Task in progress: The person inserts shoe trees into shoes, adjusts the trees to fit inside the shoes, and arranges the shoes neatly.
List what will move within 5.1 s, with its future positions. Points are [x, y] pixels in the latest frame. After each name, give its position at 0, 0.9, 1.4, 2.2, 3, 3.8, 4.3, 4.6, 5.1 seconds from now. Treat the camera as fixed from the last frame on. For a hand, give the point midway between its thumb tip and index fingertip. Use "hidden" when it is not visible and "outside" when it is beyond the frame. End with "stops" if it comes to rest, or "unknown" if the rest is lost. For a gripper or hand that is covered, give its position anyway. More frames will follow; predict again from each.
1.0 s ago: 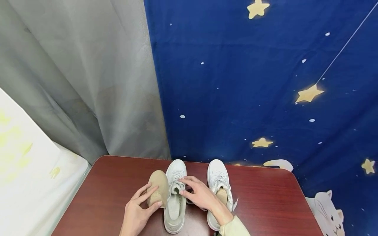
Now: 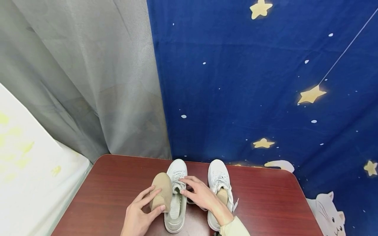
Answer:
beige shoe tree: [161, 192] [165, 200] [166, 204] [170, 210] [174, 216] [175, 213] [174, 211] stops
left hand: [159, 199] [162, 208] [163, 212] [167, 218] [172, 222] [172, 212] [170, 209] [173, 209] [172, 212]

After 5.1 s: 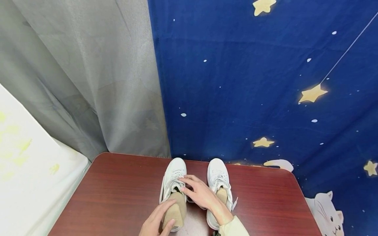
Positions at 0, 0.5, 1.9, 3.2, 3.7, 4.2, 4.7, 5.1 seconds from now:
beige shoe tree: [175, 209] [176, 208] [176, 203] [176, 197] stops
left hand: [171, 211] [172, 214] [171, 206] [170, 199] [170, 197] stops

